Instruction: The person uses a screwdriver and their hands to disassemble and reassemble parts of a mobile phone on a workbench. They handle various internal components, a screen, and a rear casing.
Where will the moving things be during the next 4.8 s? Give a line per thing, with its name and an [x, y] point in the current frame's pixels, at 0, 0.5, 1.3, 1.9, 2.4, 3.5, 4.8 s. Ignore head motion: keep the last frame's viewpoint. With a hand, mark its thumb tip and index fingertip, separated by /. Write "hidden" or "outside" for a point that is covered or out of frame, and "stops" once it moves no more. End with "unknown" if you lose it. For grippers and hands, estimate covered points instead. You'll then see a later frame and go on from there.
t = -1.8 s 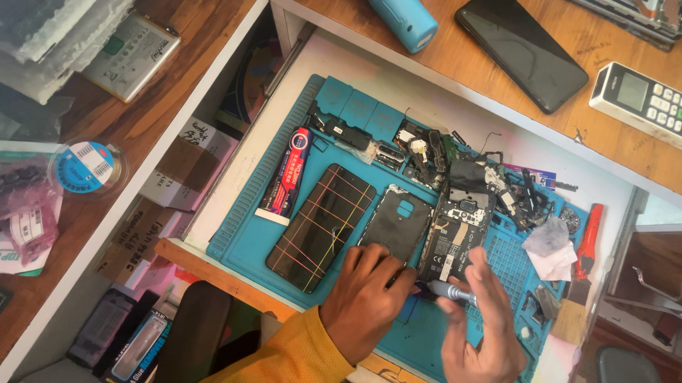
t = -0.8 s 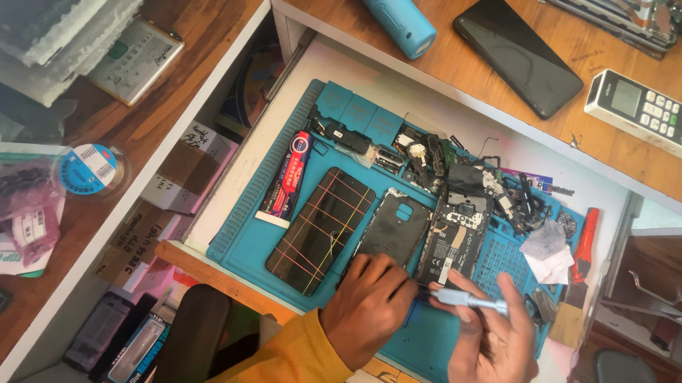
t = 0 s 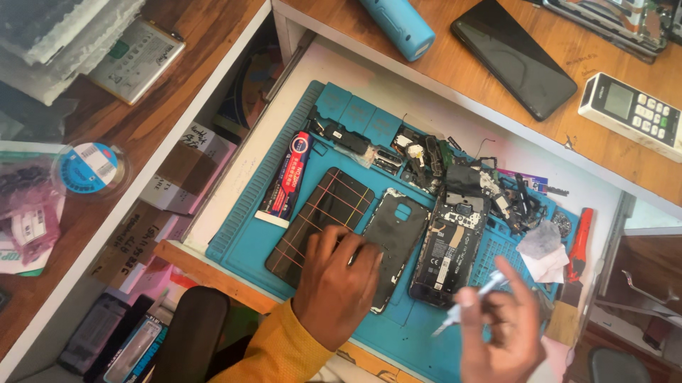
silver-blue screwdriver: [469, 303] [496, 285] [501, 299] stops
black and grey shielding sheet: [464, 180] [464, 180] [464, 180] [475, 197] [477, 202] [489, 192] [458, 220]
left hand: [379, 264]/[377, 254] [378, 260]/[376, 250] [407, 313]/[418, 290] [408, 310]/[420, 287] [407, 306]/[433, 275] [411, 308]/[438, 272] [407, 308]/[439, 271]
right hand: [466, 293]/[504, 262] [495, 269]/[515, 250] [489, 221]/[502, 201] [484, 208]/[496, 199] [491, 206]/[492, 201] [503, 197]/[504, 187] [482, 209]/[477, 193]

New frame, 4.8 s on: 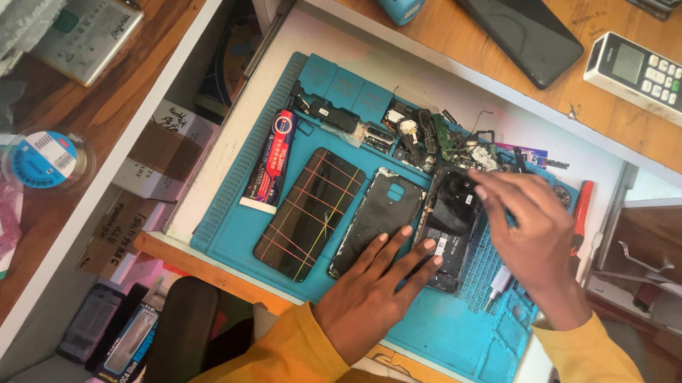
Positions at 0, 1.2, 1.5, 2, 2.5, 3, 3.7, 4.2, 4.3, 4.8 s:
black and grey shielding sheet: [456, 202] [458, 201] [457, 205] [455, 194] [455, 203] [455, 202] [460, 202] [471, 192] [482, 189] [507, 151]
right hand: [482, 189]/[477, 172] [456, 238]/[462, 178] [450, 250]/[450, 200] [481, 205]/[470, 187] [443, 239]/[456, 186] [445, 237]/[446, 196] [482, 220]/[471, 174] [499, 190]/[481, 171] [492, 185]/[486, 167] [509, 163]/[495, 169]

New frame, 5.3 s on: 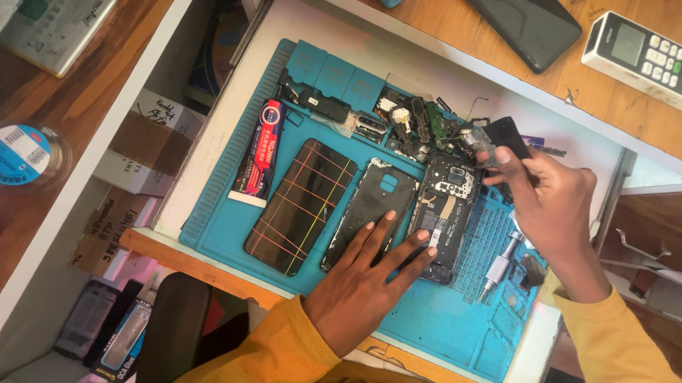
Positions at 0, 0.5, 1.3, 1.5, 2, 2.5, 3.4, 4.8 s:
black and grey shielding sheet: [499, 139] [495, 161] [551, 130] [527, 137] [474, 180] hidden hidden hidden
right hand: [498, 152]/[490, 150] [501, 160]/[496, 144] [553, 139]/[531, 147] [535, 142]/[519, 143] [495, 178]/[484, 159] [530, 190]/[541, 165] [530, 207]/[546, 181] [462, 198]/[464, 171]

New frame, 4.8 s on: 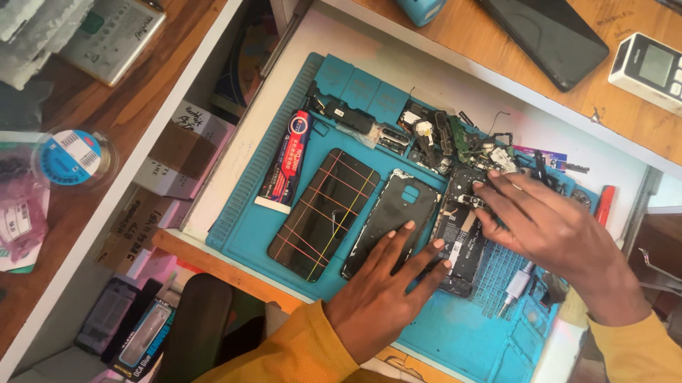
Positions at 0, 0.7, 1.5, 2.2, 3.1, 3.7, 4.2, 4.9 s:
opened smartphone with exposed battery: [461, 231] [465, 234] [465, 235] [467, 234] [454, 247] [449, 256] stops
black motherboard cover with white marks: [469, 188] [476, 189] [510, 166] [519, 163] [496, 195] [451, 214] [447, 229] [411, 230]
left hand: [410, 298]/[443, 264] [410, 297]/[444, 265] [421, 306]/[449, 273] [423, 305]/[448, 272] [414, 309]/[440, 276] [419, 277]/[404, 254] [401, 265]/[394, 250] [377, 230]/[382, 204]
right hand: [484, 213]/[487, 186] [508, 196]/[497, 168] [516, 175]/[525, 175] [529, 178]/[536, 169] [531, 198]/[533, 195] [465, 230]/[459, 223] [458, 250]/[466, 217] [420, 269]/[434, 213]

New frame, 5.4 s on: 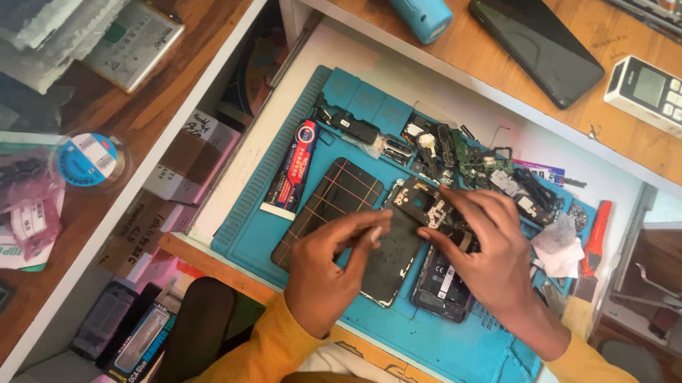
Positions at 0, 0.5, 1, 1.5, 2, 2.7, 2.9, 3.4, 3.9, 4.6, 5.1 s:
opened smartphone with exposed battery: [448, 270] [448, 270] [448, 270] [448, 270] [448, 270] [463, 259] [464, 258] [462, 257] [463, 254] stops
black motherboard cover with white marks: [422, 204] [417, 206] [408, 205] stops
small dark bottom speaker cover: [439, 306] [439, 306] [439, 306] [439, 306] [439, 306] [447, 312] [449, 312] [451, 312] [454, 310] [446, 311] [446, 307]
left hand: [374, 233]/[385, 210] [417, 323]/[432, 298] [416, 318]/[426, 299] [412, 318]/[426, 294] [428, 320]/[429, 272] [421, 315]/[429, 287] [411, 318]/[427, 289] [413, 321]/[429, 294] [416, 323]/[434, 295] [434, 323]/[434, 279] [431, 321]/[429, 287]
right hand: [424, 236]/[446, 190] [422, 240]/[443, 192] [432, 222]/[442, 188] [447, 200]/[442, 175] [453, 335]/[468, 305] [455, 331]/[458, 313] [454, 330]/[461, 308] [451, 330]/[457, 298] [447, 325]/[457, 297] [449, 331]/[459, 300] [444, 325]/[462, 300]

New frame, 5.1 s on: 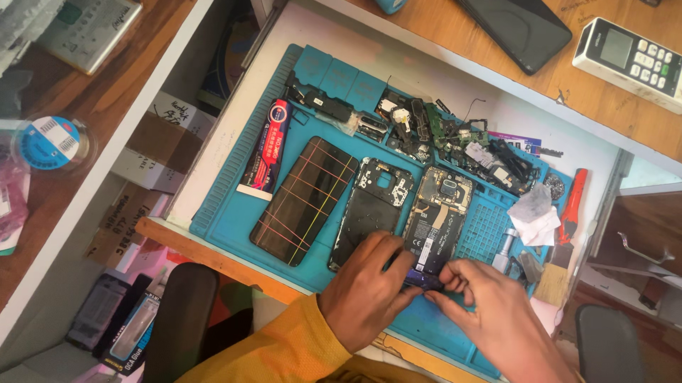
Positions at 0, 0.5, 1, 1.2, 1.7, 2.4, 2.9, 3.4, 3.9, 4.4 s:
opened smartphone with exposed battery: [437, 227] [434, 226] [437, 227] [431, 228] [431, 228] [422, 229] [425, 231] [488, 243] [454, 248] [428, 265]
left hand: [412, 296]/[409, 263] [415, 294]/[417, 257] [402, 288]/[418, 255] [401, 289]/[417, 269] [351, 237]/[368, 199] [360, 242]/[368, 209] [361, 243]/[368, 214] [359, 241]/[363, 214] [363, 238]/[364, 211] [417, 300]/[395, 222]
right hand: [429, 301]/[446, 276] [434, 299]/[439, 285] [437, 314]/[441, 303] [449, 302]/[454, 286] [453, 235]/[462, 200] [412, 229]/[456, 168] [404, 226]/[454, 163] [508, 242]/[505, 193] [490, 252]/[480, 197] [460, 273]/[451, 216]

